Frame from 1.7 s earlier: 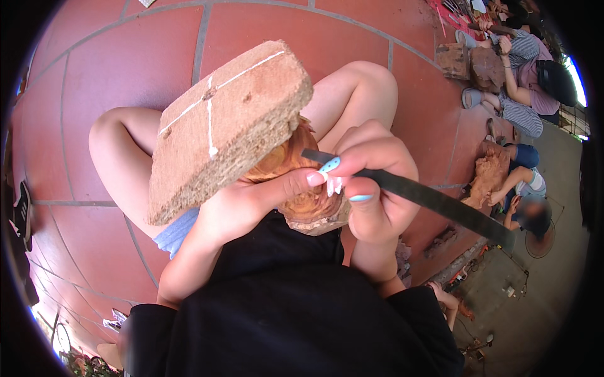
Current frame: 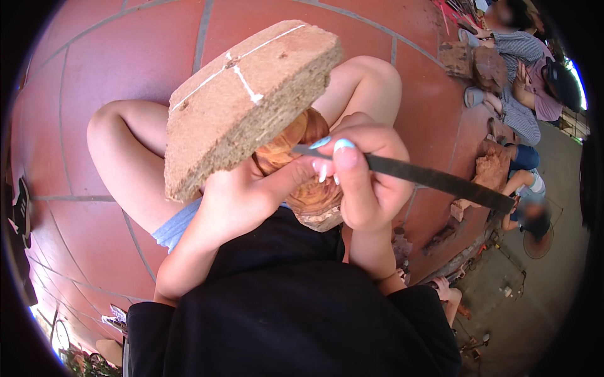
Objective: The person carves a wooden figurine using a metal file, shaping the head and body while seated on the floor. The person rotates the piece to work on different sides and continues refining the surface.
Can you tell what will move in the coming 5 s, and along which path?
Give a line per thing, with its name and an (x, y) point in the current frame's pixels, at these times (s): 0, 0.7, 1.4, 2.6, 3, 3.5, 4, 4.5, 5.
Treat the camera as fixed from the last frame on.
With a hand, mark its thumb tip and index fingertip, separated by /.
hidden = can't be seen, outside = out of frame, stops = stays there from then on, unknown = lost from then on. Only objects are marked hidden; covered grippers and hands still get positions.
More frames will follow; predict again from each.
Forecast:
carved wooden figurine: (278, 151) (279, 149) (280, 150) (265, 150) (228, 147) (195, 157) (210, 137) (208, 138) (200, 141)
flat metal file: (408, 172) (412, 159) (408, 172) (428, 150) (429, 165) (385, 233) (339, 229) (339, 224) (352, 213)
left hand: (318, 169)/(301, 109) (317, 171)/(301, 111) (315, 168)/(305, 111) (272, 113)/(266, 102) (285, 153)/(243, 90) (227, 184)/(201, 105) (227, 167)/(213, 101) (236, 153)/(238, 83) (239, 150)/(234, 83)
right hand: (340, 146)/(331, 148) (348, 140)/(335, 142) (326, 154)/(327, 148) (373, 122)/(368, 113) (346, 149)/(357, 116) (248, 203)/(269, 162) (251, 159)/(266, 146) (255, 157)/(276, 150) (276, 154)/(289, 146)

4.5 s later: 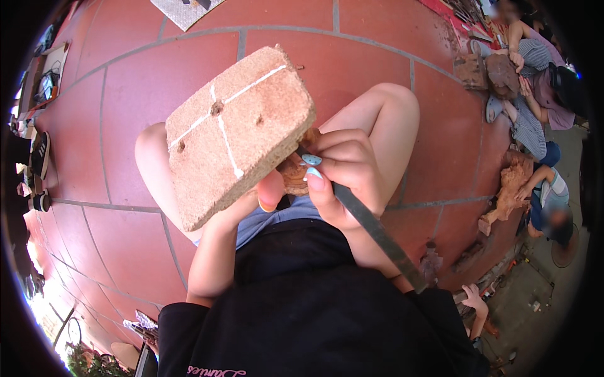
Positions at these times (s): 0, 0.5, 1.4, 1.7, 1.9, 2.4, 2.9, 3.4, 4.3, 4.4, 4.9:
carved wooden figurine: (264, 153) (258, 155) (267, 148) (264, 146) (265, 148) (267, 150) (267, 151) (220, 115) (222, 90) (214, 90) (225, 78)
flat metal file: (363, 217) (372, 208) (364, 136) (352, 125) (363, 130) (363, 138) (366, 137) (485, 149) (409, 110) (402, 111) (395, 94)
left hand: (291, 159)/(283, 112) (290, 160)/(281, 113) (297, 166)/(279, 127) (296, 168)/(279, 127) (297, 167)/(279, 127) (297, 167)/(278, 130) (297, 165)/(277, 132) (198, 77)/(195, 74) (243, 96)/(221, 73) (249, 98)/(227, 79) (251, 93)/(210, 90)
right hand: (300, 168)/(315, 162) (315, 165)/(324, 158) (303, 141)/(308, 129) (292, 137)/(303, 120) (297, 135)/(308, 119) (303, 138)/(306, 123) (302, 136)/(303, 120) (460, 100)/(451, 88) (408, 82)/(399, 73) (403, 78)/(394, 70) (370, 52)/(367, 54)

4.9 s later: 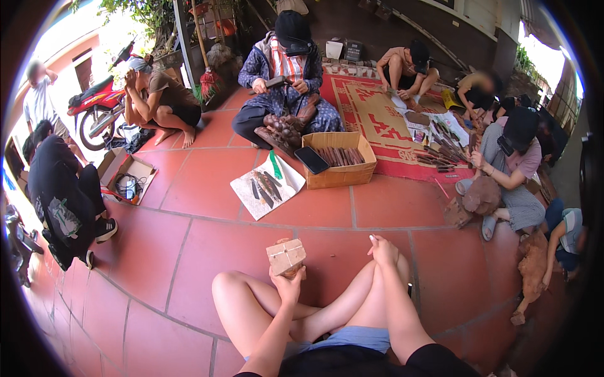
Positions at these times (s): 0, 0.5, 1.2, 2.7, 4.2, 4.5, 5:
carved wooden figurine: (287, 258) (288, 257) (285, 255) (312, 272) (313, 286) (313, 286) (308, 283)
flat metal file: (389, 259) (381, 250) (386, 251) (365, 276) (368, 266) (373, 263) (355, 279)
left hand: (303, 270)/(276, 264) (310, 260)/(276, 261) (303, 252)/(285, 233) (283, 276)/(303, 263) (320, 288)/(297, 273) (327, 294)/(303, 275) (307, 295)/(301, 267)
right hand: (373, 237)/(373, 238) (382, 240)/(384, 235) (373, 228)/(370, 226) (356, 270)/(344, 276) (397, 256)/(370, 248) (400, 254)/(374, 250) (355, 272)/(349, 263)

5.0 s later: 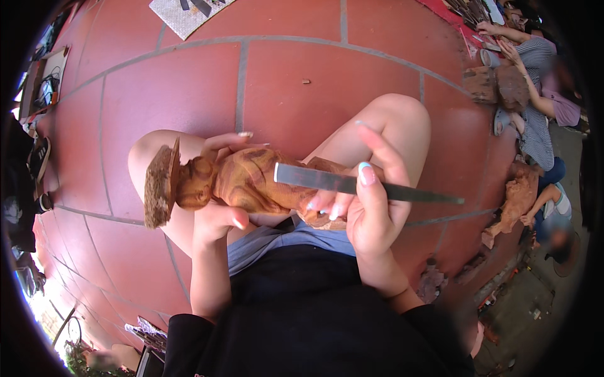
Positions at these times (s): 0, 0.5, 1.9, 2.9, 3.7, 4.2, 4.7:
carved wooden figurine: (253, 182) (253, 186) (265, 188) (346, 166) (360, 156) (362, 155) (364, 156)
flat metal file: (368, 188) (404, 199) (367, 228) (437, 161) (428, 187) (424, 200) (435, 210)
left hand: (250, 228)/(237, 133) (200, 201)/(197, 148) (259, 221)/(235, 150) (391, 122)/(378, 133) (332, 227)/(307, 158) stops
right hand: (370, 169)/(356, 139) (396, 176)/(367, 174) (300, 202)/(325, 201) (449, 122)/(454, 108) (490, 153)/(484, 129) (394, 188)/(389, 183) (395, 191)/(402, 195)

